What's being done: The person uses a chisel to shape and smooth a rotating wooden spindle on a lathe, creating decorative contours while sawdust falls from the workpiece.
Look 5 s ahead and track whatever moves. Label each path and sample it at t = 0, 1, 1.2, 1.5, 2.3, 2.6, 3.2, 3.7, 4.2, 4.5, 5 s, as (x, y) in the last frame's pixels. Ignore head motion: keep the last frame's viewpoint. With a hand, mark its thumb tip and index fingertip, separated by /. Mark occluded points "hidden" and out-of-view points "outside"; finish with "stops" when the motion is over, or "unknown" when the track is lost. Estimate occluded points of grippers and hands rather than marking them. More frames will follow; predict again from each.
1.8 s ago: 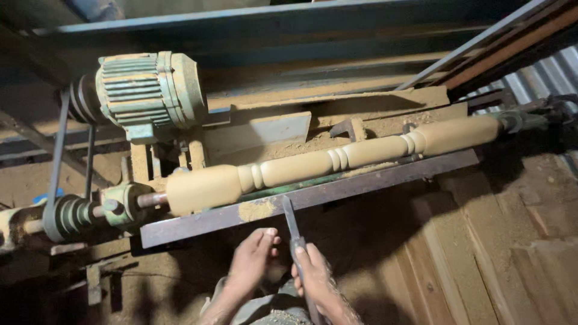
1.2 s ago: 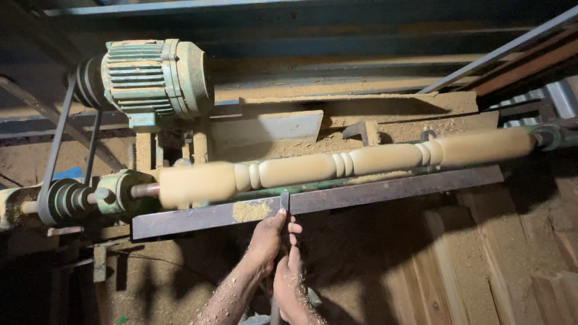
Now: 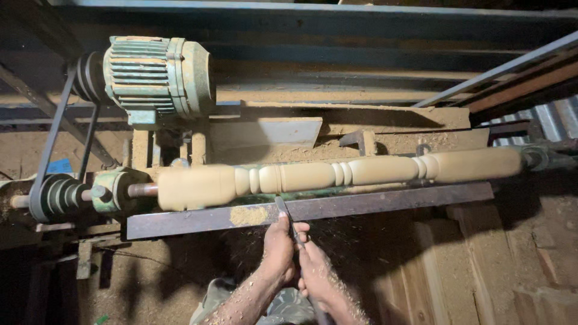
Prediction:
metal woodturning chisel: (302, 257) (305, 255) (299, 255) (281, 257) (279, 256) (270, 257) (283, 255) (282, 253) (280, 253) (278, 254) (268, 255)
left hand: (280, 215)/(302, 226) (279, 214)/(301, 226) (277, 215)/(301, 226) (272, 216)/(294, 230) (267, 218)/(291, 230) (267, 215)/(282, 225) (268, 216)/(283, 224) (267, 214)/(283, 227) (266, 214)/(283, 226) (266, 216)/(284, 225) (271, 214)/(285, 225)
right hand: (300, 242)/(291, 248) (301, 239)/(292, 236) (297, 244)/(289, 243) (287, 252)/(281, 251) (282, 250)/(277, 254) (281, 251)/(275, 249) (287, 246)/(282, 246) (287, 245)/(281, 246) (286, 244)/(278, 244) (284, 242)/(273, 246) (275, 247)/(276, 234)

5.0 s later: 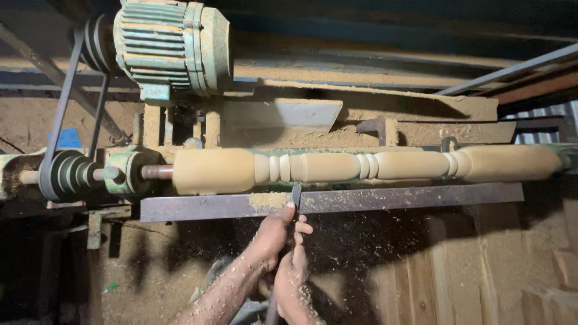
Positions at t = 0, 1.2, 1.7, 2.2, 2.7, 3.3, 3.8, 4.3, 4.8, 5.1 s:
metal woodturning chisel: (284, 248) (292, 251) (310, 248) (307, 243) (307, 242) (295, 247) (301, 247) stops
left hand: (288, 205)/(303, 218) (293, 208)/(306, 222) (294, 201)/(315, 221) (286, 201)/(305, 216) (287, 201)/(307, 218) (287, 203)/(306, 218) (293, 202)/(310, 218) stops
right hand: (292, 241)/(293, 227) (296, 249)/(292, 241) (315, 236)/(303, 239) (311, 228)/(300, 230) (311, 227)/(298, 235) (303, 241)/(294, 237) (308, 242)/(301, 238) (315, 236)/(306, 233) (316, 233)/(306, 233) (312, 239)/(302, 231)

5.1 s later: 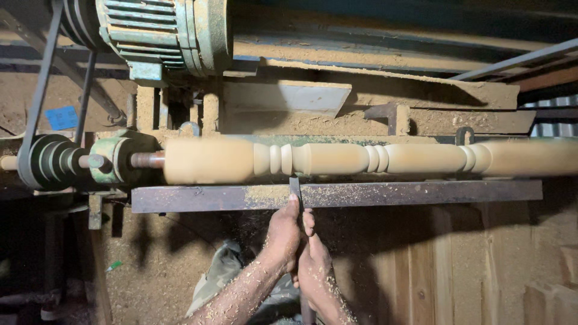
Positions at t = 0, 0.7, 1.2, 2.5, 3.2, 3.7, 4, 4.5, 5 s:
metal woodturning chisel: (301, 244) (297, 243) (289, 246) (326, 242) (303, 242) (312, 242) (310, 240) (306, 239) (292, 240)
left hand: (290, 196)/(308, 212) (290, 196)/(308, 215) (292, 200)/(306, 218) (306, 195)/(329, 215) (294, 197)/(313, 220) (292, 201)/(316, 214) (290, 200)/(311, 216) stops
right hand: (308, 237)/(298, 226) (306, 240)/(301, 227) (294, 246)/(296, 238) (330, 224)/(321, 227) (310, 232)/(296, 238) (314, 233)/(305, 234) (311, 231)/(303, 234) (309, 226)/(300, 231) (299, 236)/(296, 224)

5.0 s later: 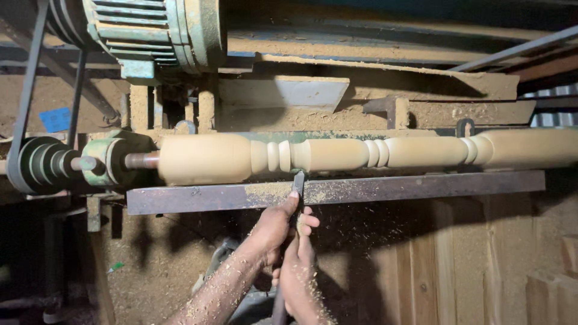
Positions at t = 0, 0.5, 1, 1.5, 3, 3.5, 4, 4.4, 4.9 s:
metal woodturning chisel: (291, 239) (310, 241) (311, 242) (308, 240) (302, 248) (330, 244) (296, 245) (315, 246) (300, 245)
left hand: (291, 195)/(307, 212) (296, 196)/(318, 217) (291, 198)/(315, 216) (289, 196)/(312, 216) (307, 204)/(318, 218) (311, 196)/(333, 220) (302, 200)/(314, 219) (302, 199)/(321, 222) (306, 200)/(316, 217)
right hand: (298, 235)/(295, 223) (315, 230)/(305, 234) (313, 230)/(303, 228) (311, 228)/(301, 229) (308, 248)/(307, 239) (335, 232)/(327, 225) (301, 249)/(301, 236) (323, 242)/(316, 228) (304, 245)/(303, 235)

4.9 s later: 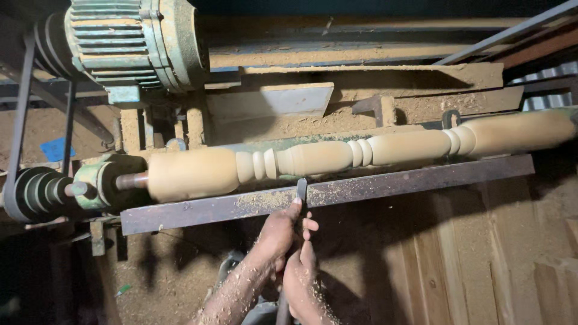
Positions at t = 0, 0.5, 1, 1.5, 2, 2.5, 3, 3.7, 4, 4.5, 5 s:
metal woodturning chisel: (294, 246) (328, 238) (297, 244) (324, 239) (291, 243) (296, 241) (304, 238) (295, 238) (308, 235) (305, 230) (303, 231)
left hand: (295, 200)/(307, 216) (300, 195)/(326, 212) (292, 200)/(307, 216) (296, 197)/(323, 212) (283, 198)/(300, 219) (286, 197)/(307, 219) (283, 195)/(310, 213) (280, 196)/(304, 214) (282, 200)/(302, 211) (277, 196)/(300, 211) (280, 194)/(302, 214)
right hand: (298, 245)/(297, 235) (326, 219)/(318, 225) (302, 241)/(292, 240) (324, 226)/(317, 229) (298, 235)/(285, 242) (305, 233)/(294, 239) (308, 222)/(298, 236) (299, 231)/(292, 231) (305, 231)/(302, 228) (300, 225)/(298, 225) (303, 225)/(298, 228)

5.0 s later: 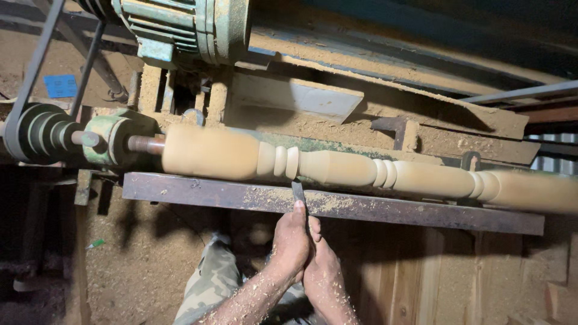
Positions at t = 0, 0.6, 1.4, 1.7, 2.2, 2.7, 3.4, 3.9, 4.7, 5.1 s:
metal woodturning chisel: (311, 246) (309, 249) (304, 254) (304, 257) (286, 257) (287, 258) (331, 259) (316, 252) (302, 251) (337, 251)
left hand: (295, 203)/(314, 229) (293, 203)/(312, 228) (294, 205)/(311, 232) (289, 205)/(308, 230) (287, 213)/(299, 228) (299, 214)/(309, 230) (314, 211)/(331, 229) (315, 210)/(329, 230) (309, 210)/(321, 234) (323, 208)/(342, 228)
right hand: (312, 240)/(304, 240) (308, 241)/(303, 240) (306, 241)/(303, 229) (306, 241)/(301, 230) (280, 262)/(291, 243) (289, 256)/(299, 240) (333, 244)/(320, 250) (320, 254)/(313, 244) (305, 255)/(305, 244) (343, 239)/(335, 234)

